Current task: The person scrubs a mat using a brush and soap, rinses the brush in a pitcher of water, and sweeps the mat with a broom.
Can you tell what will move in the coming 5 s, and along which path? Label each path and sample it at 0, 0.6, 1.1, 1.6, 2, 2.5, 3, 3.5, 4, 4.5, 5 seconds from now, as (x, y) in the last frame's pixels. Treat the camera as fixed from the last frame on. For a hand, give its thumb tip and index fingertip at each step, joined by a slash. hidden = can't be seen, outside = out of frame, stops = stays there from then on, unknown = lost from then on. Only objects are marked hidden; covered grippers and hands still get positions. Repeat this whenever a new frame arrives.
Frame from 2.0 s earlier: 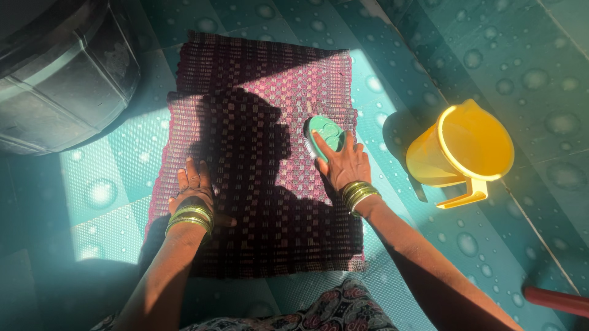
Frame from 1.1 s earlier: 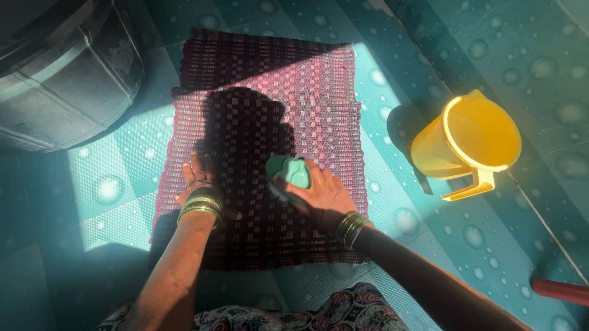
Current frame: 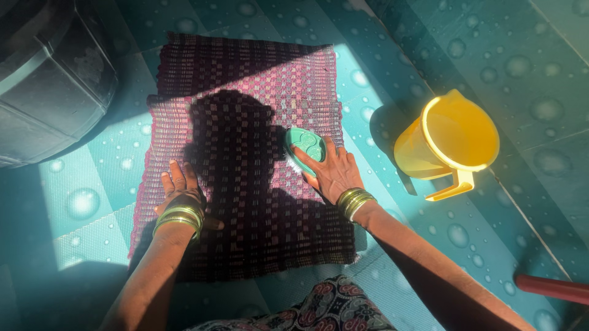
green oval scrub brush: (305, 148) (305, 130) (288, 127) (294, 118) (304, 136) (280, 183) (276, 214) (253, 209) (248, 213) (244, 180) (266, 195)
left hand: (228, 226)/(186, 164) (223, 230)/(184, 165) (228, 229)/(185, 166) (224, 232)/(181, 165) (223, 230)/(180, 164) (224, 232)/(180, 166) (224, 231)/(178, 166) (192, 208)/(176, 165) (209, 220)/(179, 158) (221, 234)/(177, 164) (222, 236)/(179, 167)
right hand: (308, 172)/(293, 145) (298, 151)/(292, 125) (285, 151)/(280, 128) (290, 144)/(284, 118) (304, 160)/(293, 134) (289, 210)/(267, 190) (293, 246)/(264, 229) (271, 221)/(244, 210) (258, 242)/(235, 227) (255, 209)/(238, 180) (279, 219)/(249, 208)

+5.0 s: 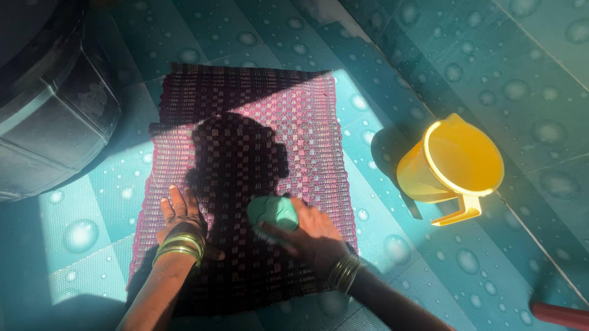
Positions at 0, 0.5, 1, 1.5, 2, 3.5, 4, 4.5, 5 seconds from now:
green oval scrub brush: (273, 216) (279, 221) (425, 122) (462, 148) (497, 172) (379, 150) (319, 196) (305, 223) (291, 221)
left hand: (229, 256)/(188, 187) (228, 254)/(190, 184) (264, 235)/(229, 181) (264, 242)/(225, 182) (453, 182)/(459, 166) (289, 213)/(251, 173) (272, 218)/(245, 170) (291, 263)/(250, 197) (286, 282)/(252, 208)
right hand: (286, 240)/(257, 229) (287, 248)/(266, 234) (412, 146)/(433, 118) (437, 180)/(429, 168) (477, 169)/(484, 155) (376, 176)/(385, 132) (315, 223)/(312, 189) (315, 255)/(292, 234) (303, 241)/(280, 226)

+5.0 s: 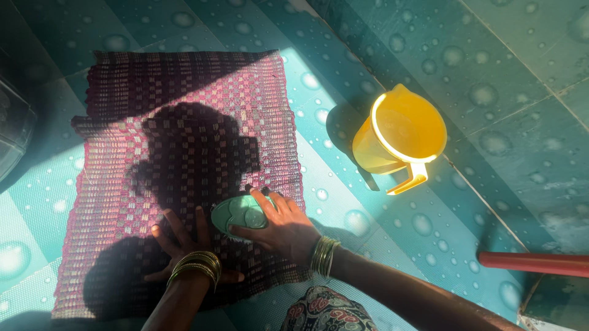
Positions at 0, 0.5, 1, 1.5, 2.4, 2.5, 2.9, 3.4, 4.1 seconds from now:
green oval scrub brush: (239, 216) (244, 175) (255, 140) (257, 129) (242, 173) (229, 192) (224, 174) (209, 167) (221, 127)
left hand: (245, 277)/(198, 209) (231, 244)/(191, 182) (233, 252)/(198, 188) (241, 245)/(202, 192) (235, 225)/(176, 183) (236, 226)/(176, 183) (237, 221)/(179, 176) (236, 230)/(181, 180) (236, 233)/(181, 182)
right hand: (256, 235)/(228, 224) (256, 203)/(239, 182) (262, 168)/(250, 144) (264, 155)/(249, 125) (248, 202)/(236, 178) (246, 211)/(220, 201) (243, 196)/(215, 181) (230, 186)/(210, 165) (233, 145)/(206, 125)

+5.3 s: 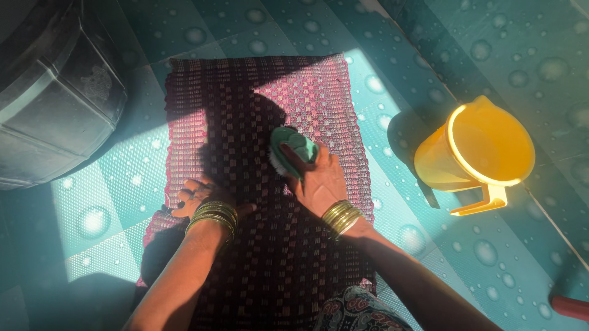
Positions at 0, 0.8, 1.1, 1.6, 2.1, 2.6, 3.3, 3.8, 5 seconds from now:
green oval scrub brush: (294, 151) (224, 149) (310, 97) (329, 96) (312, 125) (313, 138) (248, 123) (292, 105) (321, 148)
maroon and pink woven mat: (265, 188) (260, 186) (260, 186) (260, 186) (260, 186) (263, 198) (266, 199) (266, 199) (268, 205)
left hand: (256, 205)/(198, 174) (252, 218)/(205, 190) (249, 216)/(209, 198) (247, 219)/(201, 196) (256, 182)/(204, 143) (263, 215)/(225, 179) (263, 218)/(231, 189) (265, 218)/(224, 183) (269, 214)/(218, 177)
right hand: (292, 175)/(287, 145) (231, 173)/(210, 152) (326, 132)/(301, 107) (322, 111)/(324, 84) (312, 151)/(303, 122) (312, 167)/(312, 139) (246, 150)/(238, 122) (291, 130)/(288, 107) (319, 182)/(310, 145)

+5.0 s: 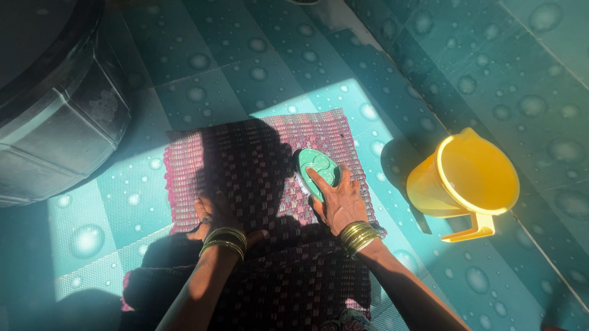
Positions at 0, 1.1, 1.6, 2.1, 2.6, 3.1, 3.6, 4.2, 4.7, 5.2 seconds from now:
green oval scrub brush: (318, 172) (291, 128) (269, 147) (307, 183) (381, 219) (428, 254) (439, 271) stops
maroon and pink woven mat: (265, 225) (263, 222) (263, 222) (263, 222) (263, 222) (263, 222) (270, 220) (267, 241) (266, 213) outside
left hand: (265, 234)/(216, 195) (250, 235)/(210, 173) (250, 233)/(209, 170) (248, 231)/(209, 166) (245, 230)/(205, 167) (226, 182)/(198, 162) (202, 170)/(153, 163) (247, 109)/(228, 91) (201, 223)/(192, 197) (181, 141)/(189, 124)
right hand: (315, 204)/(308, 168) (297, 149)/(285, 127) (276, 171)/(268, 158) (307, 211)/(296, 186) (369, 250)/(387, 203) (412, 287)/(433, 241) (280, 188)/(287, 162) (243, 104)/(250, 101) outside outside

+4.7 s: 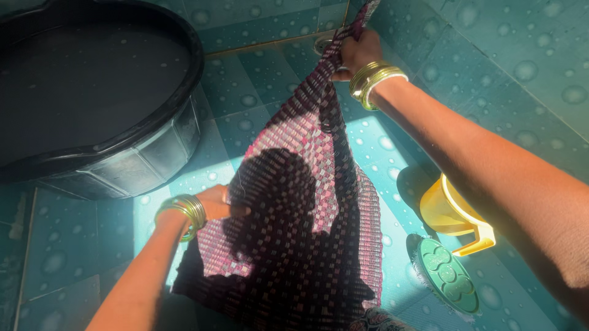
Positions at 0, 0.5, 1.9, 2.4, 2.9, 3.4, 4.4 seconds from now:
maroon and pink woven mat: (296, 207) (303, 72) (301, 177) (356, 106) (307, 185) (303, 197) (298, 197)
left hand: (249, 216)/(242, 202) (247, 154)/(252, 145) (212, 214)/(210, 229) (276, 34)/(266, 44) (235, 208)/(216, 205) (225, 223)/(207, 203) (242, 239)/(219, 210)
right hand: (348, 40)/(344, 36) outside (292, 238)/(280, 224) (437, 51)/(419, 40) (347, 265)/(327, 254) (311, 276)/(308, 261) (314, 239)/(313, 215)

